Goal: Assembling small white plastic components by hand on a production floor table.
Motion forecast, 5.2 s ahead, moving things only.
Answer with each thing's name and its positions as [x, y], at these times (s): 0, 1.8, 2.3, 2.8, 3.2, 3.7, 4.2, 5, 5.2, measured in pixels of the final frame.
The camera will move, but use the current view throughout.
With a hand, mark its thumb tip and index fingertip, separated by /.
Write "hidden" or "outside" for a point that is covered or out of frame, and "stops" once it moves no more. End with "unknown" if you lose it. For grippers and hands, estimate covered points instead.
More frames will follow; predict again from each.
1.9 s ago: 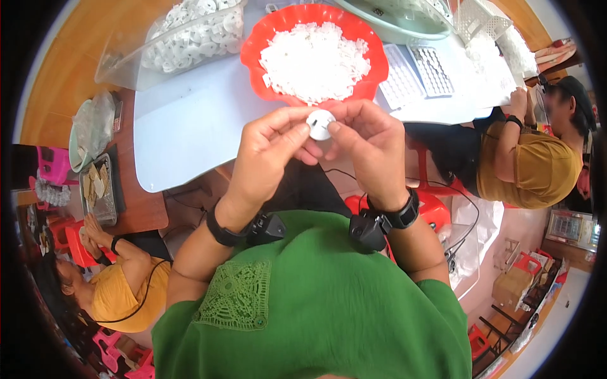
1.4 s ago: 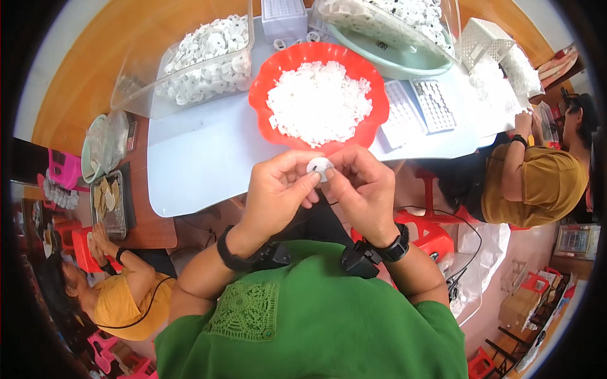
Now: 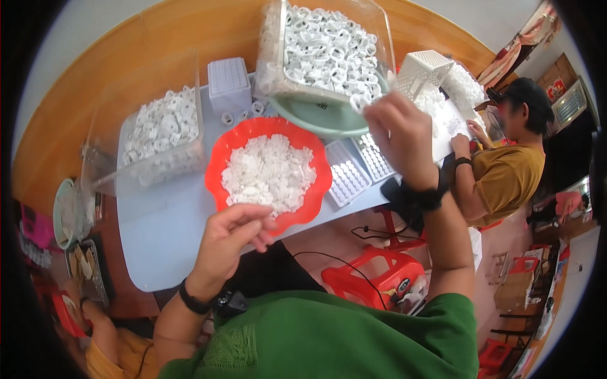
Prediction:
round white plastic housing: hidden [267, 229] [283, 230] [288, 248] [286, 257] [295, 251] [280, 237] [285, 232] [295, 241]
silver button battery: hidden hidden hidden [291, 248] [288, 257] [295, 251] [281, 238] [287, 233] [295, 242]
left hand: [256, 223]/[267, 209] [258, 235]/[269, 218] [275, 241]/[285, 221] [289, 260]/[292, 238] [286, 268]/[290, 248] [293, 261]/[300, 242] [276, 246]/[283, 224] [280, 244]/[286, 223] [292, 251]/[298, 231]
right hand: [374, 118]/[373, 118] [394, 156]/[393, 155] [393, 165]/[393, 162] [302, 250]/[303, 247] [301, 257]/[304, 257] [302, 251]/[309, 245] [385, 158]/[384, 156] [381, 170]/[381, 169] [314, 240]/[316, 235]

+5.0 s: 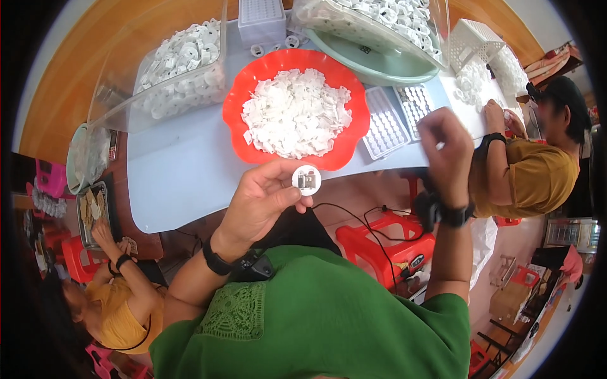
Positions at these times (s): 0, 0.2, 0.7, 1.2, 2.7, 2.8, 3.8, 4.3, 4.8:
round white plastic housing: [306, 180] [317, 192] [306, 212] [305, 218] [309, 212] [309, 212] [307, 223] [310, 224] [297, 217]
silver button battery: [308, 181] [316, 194] hidden hidden hidden hidden hidden hidden hidden
silver button battery: hidden [331, 190] [308, 216] [307, 220] [310, 213] [310, 213] hidden hidden hidden
left hand: [298, 193]/[309, 169] [310, 204]/[321, 181] [302, 229]/[311, 207] [304, 230]/[314, 209] [304, 221]/[317, 201] [305, 222]/[318, 202] [307, 238]/[316, 209] [313, 236]/[320, 214] [299, 228]/[307, 207]
right hand: [425, 128]/[426, 126] [339, 195]/[343, 188] [322, 222]/[321, 218] [321, 225]/[325, 222] [316, 213]/[316, 204] [315, 212]/[316, 205] [318, 230]/[323, 214] [322, 227]/[325, 219] [307, 225]/[307, 220]

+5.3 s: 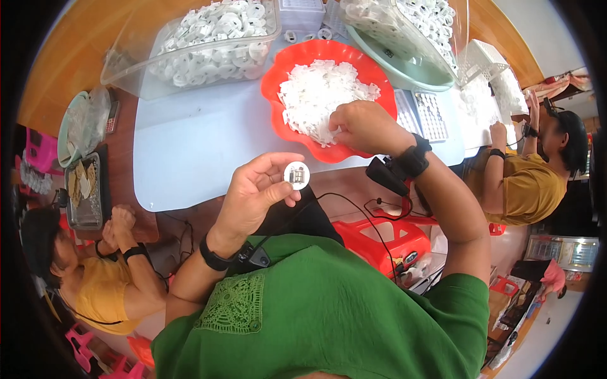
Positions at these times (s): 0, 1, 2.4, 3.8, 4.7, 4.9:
round white plastic housing: [297, 175] [301, 173] [307, 148] [326, 182] [332, 184] [333, 184]
small white plastic cover: hidden hidden [327, 149] [332, 184] [335, 189] [335, 190]
silver button battery: [299, 175] [303, 174] [310, 149] hidden hidden hidden
left hand: [293, 184]/[300, 160] [292, 182]/[302, 163] [295, 155]/[313, 135] [322, 194]/[331, 170] [326, 193]/[340, 165] [325, 192]/[338, 162]
right hand: [344, 132]/[340, 129] [349, 132]/[346, 127] [338, 152]/[343, 149] [344, 180]/[350, 178] [338, 186]/[350, 176] [342, 187]/[352, 181]

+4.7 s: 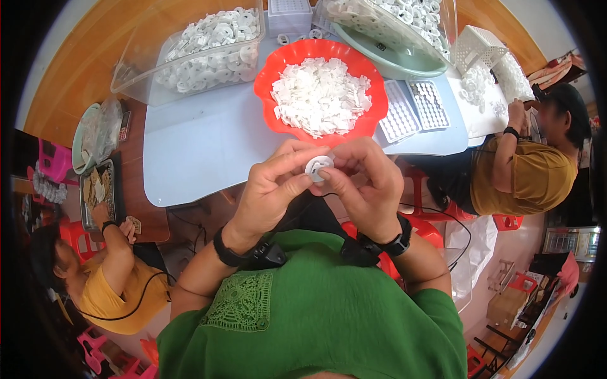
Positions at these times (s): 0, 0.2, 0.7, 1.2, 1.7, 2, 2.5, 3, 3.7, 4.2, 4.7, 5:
round white plastic housing: [319, 169] [319, 168] [318, 171] [312, 165] [310, 163] [309, 161] hidden hidden hidden hidden hidden hidden
left hand: [313, 177]/[325, 150] [313, 177]/[324, 148] [310, 177]/[323, 154] [304, 168]/[317, 148] [309, 161]/[318, 148] [308, 159]/[317, 148] [284, 140]/[292, 124] [248, 141]/[261, 134] [251, 147]/[259, 142] [260, 143]/[268, 137] [241, 132]/[249, 126] [216, 74]/[219, 65]
right hand: [324, 170]/[334, 159] [327, 170]/[335, 163] [327, 170]/[335, 170] [323, 162]/[324, 160] [318, 162]/[319, 160] [316, 160]/[317, 159] [422, 9]/[419, 9] [425, 103]/[422, 99] [428, 106]/[429, 106] [431, 112]/[434, 109] [413, 118]/[414, 113] [424, 117]/[428, 114]

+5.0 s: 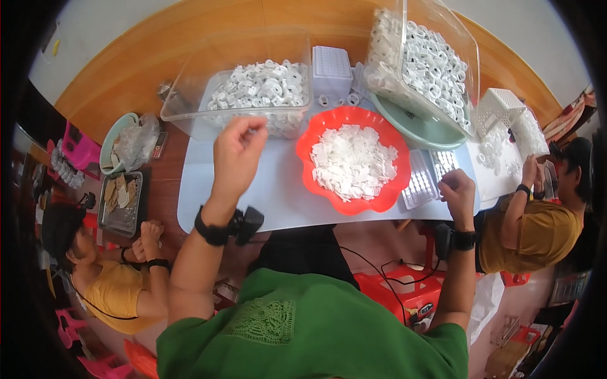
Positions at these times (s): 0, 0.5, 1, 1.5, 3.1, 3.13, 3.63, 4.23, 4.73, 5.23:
round white plastic housing: hidden hidden hidden hidden [454, 117] [454, 117] [384, 164] [291, 178] [284, 183] [284, 189]
left hand: [264, 131]/[267, 122] [273, 95]/[263, 87] [272, 85]/[270, 74] [264, 178]/[267, 175] [274, 188]/[276, 187] [274, 188]/[276, 187] [340, 181]/[338, 158] [282, 181]/[293, 168] [276, 184]/[286, 174] [275, 189]/[288, 181]
right hand: [441, 184]/[444, 182] [447, 188]/[451, 187] [444, 177]/[444, 174] [461, 128]/[463, 126] [460, 114]/[460, 115] [461, 114]/[460, 115] [400, 191]/[407, 184] [457, 63]/[461, 60] [455, 66]/[453, 63] [453, 78]/[454, 76]

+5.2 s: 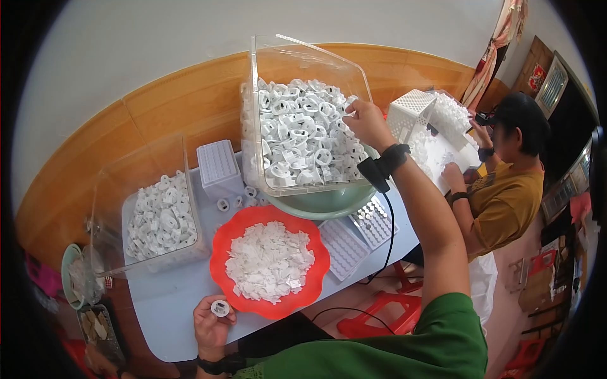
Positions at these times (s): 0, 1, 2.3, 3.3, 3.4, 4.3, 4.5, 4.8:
round white plastic housing: [220, 308] [218, 307] [257, 319] [267, 317] [267, 318] [282, 330] stops
left hand: [211, 313]/[221, 298] [208, 311]/[222, 297] [251, 327]/[256, 305] [267, 327]/[268, 304] [267, 327]/[267, 304] [271, 328]/[280, 317] [270, 331]/[273, 319] [276, 333]/[274, 321]
right hand: [345, 122]/[347, 118] [342, 101]/[342, 100] [370, 256]/[368, 251] [379, 223]/[378, 222] [376, 229]/[376, 228] [288, 327]/[289, 325] stops

